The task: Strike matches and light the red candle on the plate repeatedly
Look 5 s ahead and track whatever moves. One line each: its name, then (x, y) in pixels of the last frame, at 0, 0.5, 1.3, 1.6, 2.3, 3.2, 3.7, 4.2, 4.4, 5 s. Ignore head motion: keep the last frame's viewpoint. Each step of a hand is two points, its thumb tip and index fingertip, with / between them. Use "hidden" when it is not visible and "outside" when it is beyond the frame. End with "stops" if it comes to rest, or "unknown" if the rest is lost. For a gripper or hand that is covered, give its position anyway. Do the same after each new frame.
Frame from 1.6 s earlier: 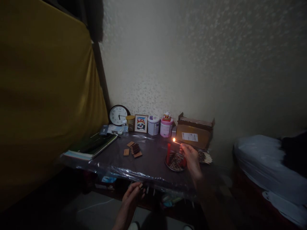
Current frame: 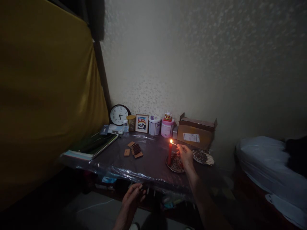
wooden match: (175, 144) (174, 145) (174, 145) (174, 145) (174, 144) (185, 144) (203, 149) (189, 162) (184, 167) (187, 172)

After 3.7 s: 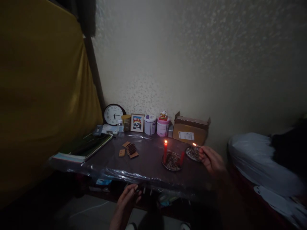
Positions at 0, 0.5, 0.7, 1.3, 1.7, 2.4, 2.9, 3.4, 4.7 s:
wooden match: (197, 146) (184, 160) (179, 165) (182, 170) (202, 170) (208, 160) (205, 160) (204, 160) hidden
small brown matchbox: (137, 190) (138, 190) (137, 190) (137, 189) (137, 190) (140, 190) (141, 189) (140, 190) (147, 189)
left hand: (133, 189)/(135, 187) (135, 188)/(137, 187) (134, 189)/(136, 187) (133, 190)/(135, 188) (134, 190)/(136, 188) (138, 190)/(140, 188) (140, 189)/(142, 187) (139, 189)/(140, 187) (144, 194)/(144, 190)

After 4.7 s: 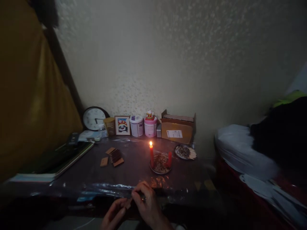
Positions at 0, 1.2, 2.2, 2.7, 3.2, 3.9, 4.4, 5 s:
small brown matchbox: (130, 202) (125, 208) (127, 207) stops
right hand: (135, 193)/(133, 197) (131, 206)/(130, 205) (132, 209)/(130, 206) (132, 209)/(130, 207) (132, 209)/(130, 206) (133, 210)/(131, 208) (133, 212)/(131, 210) (133, 212)/(131, 210)

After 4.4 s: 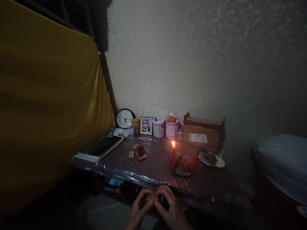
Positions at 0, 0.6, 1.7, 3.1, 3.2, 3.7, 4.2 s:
small brown matchbox: (153, 197) (153, 197) (153, 198) (155, 205) (156, 206) (162, 192) (168, 189)
left hand: (153, 202)/(153, 195) (153, 201)/(154, 195) (154, 201)/(154, 196) (157, 210)/(157, 203) (158, 210)/(158, 203) (164, 197)/(163, 191) (170, 193)/(169, 188)
right hand: (157, 202)/(155, 199) (157, 202)/(155, 199) (157, 202)/(156, 199) (160, 210)/(159, 206) (160, 210)/(159, 206) (166, 197)/(164, 194) (172, 194)/(170, 190)

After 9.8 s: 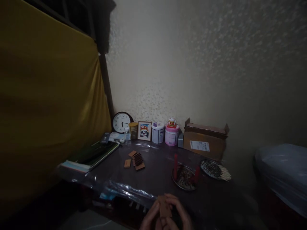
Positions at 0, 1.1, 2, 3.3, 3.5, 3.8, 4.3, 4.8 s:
small brown matchbox: (164, 208) (163, 209) (161, 205) (165, 209) (165, 209) (166, 209) (163, 207) (168, 221)
left hand: (159, 203)/(165, 199) (158, 201)/(162, 198) (155, 201)/(159, 198) (159, 204)/(163, 198) (160, 204)/(163, 199) (161, 204)/(164, 197) (159, 204)/(163, 198) (164, 213)/(173, 212)
right hand: (166, 216)/(164, 202) (166, 213)/(164, 200) (164, 211)/(163, 197) (169, 215)/(166, 199) (168, 214)/(165, 199) (169, 214)/(166, 199) (170, 212)/(167, 198) (177, 207)/(176, 212)

